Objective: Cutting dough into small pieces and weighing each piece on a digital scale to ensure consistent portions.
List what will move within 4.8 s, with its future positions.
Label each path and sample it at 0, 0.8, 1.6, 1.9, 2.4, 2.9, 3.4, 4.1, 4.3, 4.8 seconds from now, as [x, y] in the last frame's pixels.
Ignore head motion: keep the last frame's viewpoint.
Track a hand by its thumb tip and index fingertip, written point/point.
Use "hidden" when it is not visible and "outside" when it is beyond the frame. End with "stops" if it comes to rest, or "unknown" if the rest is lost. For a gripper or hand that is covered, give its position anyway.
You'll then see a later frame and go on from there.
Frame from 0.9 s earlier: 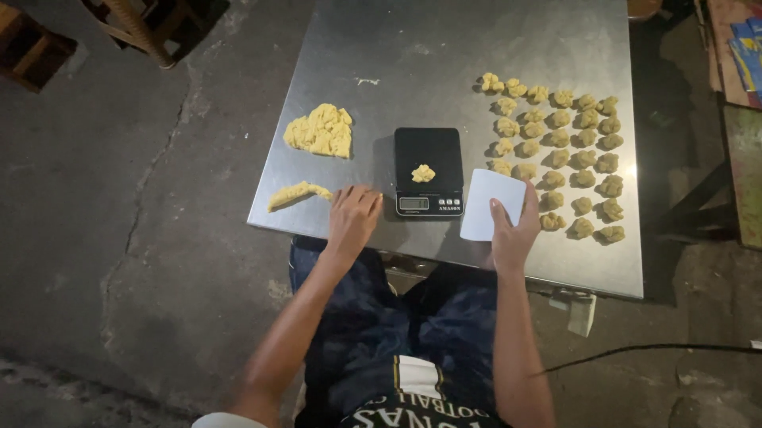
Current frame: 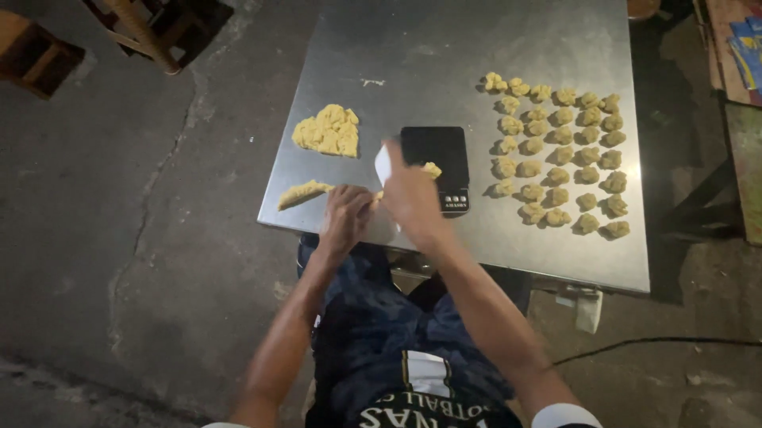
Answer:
white plastic dough scraper: [385, 169] [371, 176] [376, 169] [388, 175] [377, 185] [364, 165] [402, 171] [352, 178] [346, 170] [497, 189]
left hand: [374, 206]/[373, 200] [369, 216]/[369, 204] [361, 203]/[360, 195] [367, 208]/[367, 184] [368, 213]/[366, 198] [364, 203]/[363, 197] [360, 208]/[366, 181] [352, 201]/[355, 197] [351, 206]/[351, 197] [368, 192]/[361, 177]
right hand: [391, 188]/[388, 146] [370, 174]/[362, 144] [371, 169]/[372, 132] [385, 173]/[388, 137] [376, 185]/[375, 150] [366, 170]/[362, 137] [398, 166]/[403, 130] [355, 195]/[349, 158] [350, 191]/[344, 142] [489, 180]/[525, 147]

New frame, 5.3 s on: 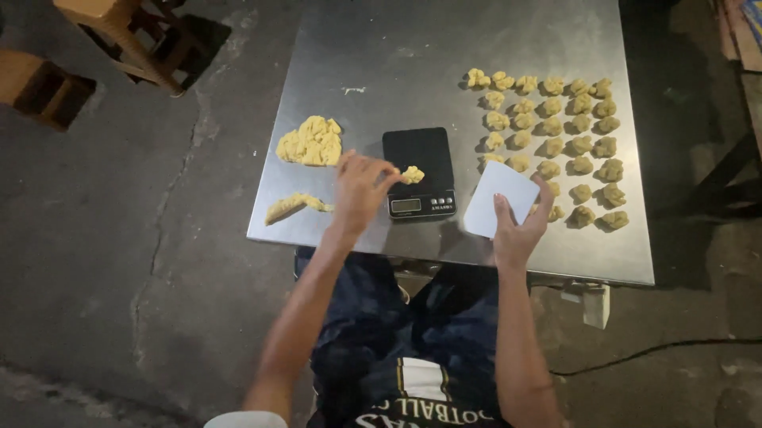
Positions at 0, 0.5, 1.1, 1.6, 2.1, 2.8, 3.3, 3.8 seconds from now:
white plastic dough scraper: [499, 201] [501, 201] [498, 200] [496, 199] [503, 200] [305, 187] [313, 183] [315, 186]
lumpy yellow dough portion: [413, 175] [413, 175] [413, 175] [413, 175] [413, 175] [414, 171] [453, 189] [489, 204]
left hand: [406, 178]/[394, 172] [361, 177]/[356, 185] [358, 200]/[353, 188] [362, 189]/[363, 184] [365, 193]/[364, 176] [311, 202]/[317, 203] [309, 201]/[303, 192] [315, 205]/[310, 198]
right hand: [492, 196]/[532, 180] [495, 195]/[534, 178] [494, 195]/[530, 177] [490, 194]/[526, 176] [501, 195]/[541, 182] [408, 172]/[412, 153] [408, 179]/[402, 170] [496, 220]/[487, 195]

